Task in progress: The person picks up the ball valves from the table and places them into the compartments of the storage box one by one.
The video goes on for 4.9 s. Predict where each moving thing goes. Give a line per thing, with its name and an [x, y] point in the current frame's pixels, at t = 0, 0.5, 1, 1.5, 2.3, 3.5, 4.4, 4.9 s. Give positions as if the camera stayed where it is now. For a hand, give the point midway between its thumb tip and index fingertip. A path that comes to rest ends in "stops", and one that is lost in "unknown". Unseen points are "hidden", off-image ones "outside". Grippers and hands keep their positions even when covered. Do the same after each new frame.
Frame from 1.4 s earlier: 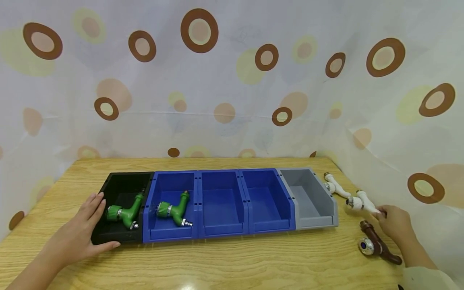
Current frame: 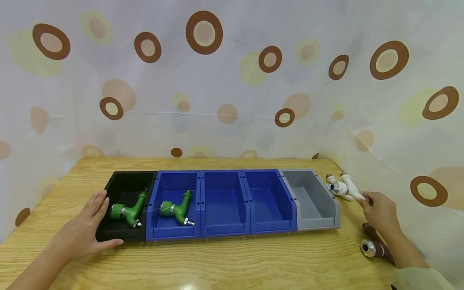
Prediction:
white plastic faucet valve: [348, 188] [340, 184] [326, 181] [309, 179] [282, 179] [241, 192] [229, 198] [227, 200]
right hand: [360, 197] [352, 193] [336, 188] [320, 188] [294, 187] [255, 198] [241, 203] [238, 204]

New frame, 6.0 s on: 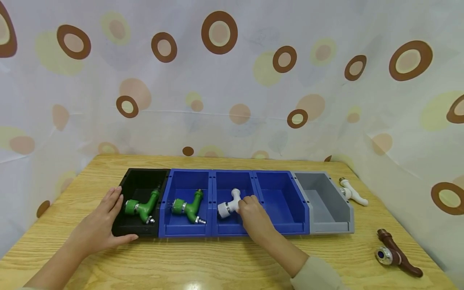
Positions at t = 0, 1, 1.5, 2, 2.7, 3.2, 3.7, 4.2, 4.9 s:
right hand: [244, 207] [246, 209] [244, 209] [241, 210] [254, 203] [264, 203] [281, 200] [299, 198] [323, 192]

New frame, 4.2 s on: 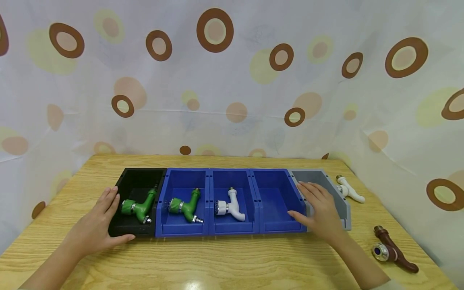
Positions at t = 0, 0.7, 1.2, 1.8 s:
right hand: [296, 196] [320, 190] [343, 186] [353, 189]

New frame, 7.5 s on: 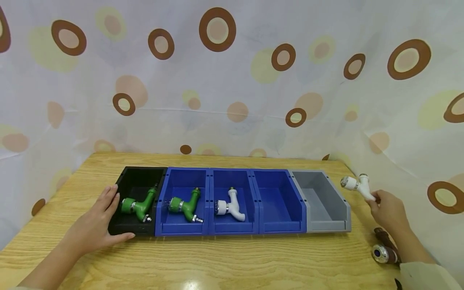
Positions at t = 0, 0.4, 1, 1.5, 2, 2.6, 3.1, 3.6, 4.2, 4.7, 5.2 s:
white plastic faucet valve: [360, 185] [359, 183] [352, 179] [345, 178] [333, 178] [319, 176] [309, 179] [299, 186] [287, 190] [283, 192] [277, 197]
right hand: [369, 199] [368, 195] [361, 191] [356, 191] [344, 190] [331, 188] [322, 191] [313, 197] [302, 200] [296, 200] [289, 202]

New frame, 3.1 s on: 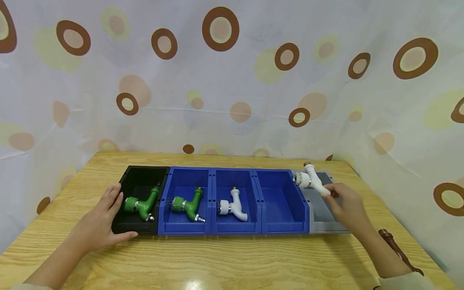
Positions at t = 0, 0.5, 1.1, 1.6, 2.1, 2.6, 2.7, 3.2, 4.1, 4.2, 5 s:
white plastic faucet valve: [312, 180] [302, 187] [290, 190] [285, 192] [280, 197] [278, 202] stops
right hand: [325, 191] [316, 197] [305, 200] [299, 201] [292, 202] [289, 204] [289, 205] [291, 209] [291, 209] [292, 209] [293, 201]

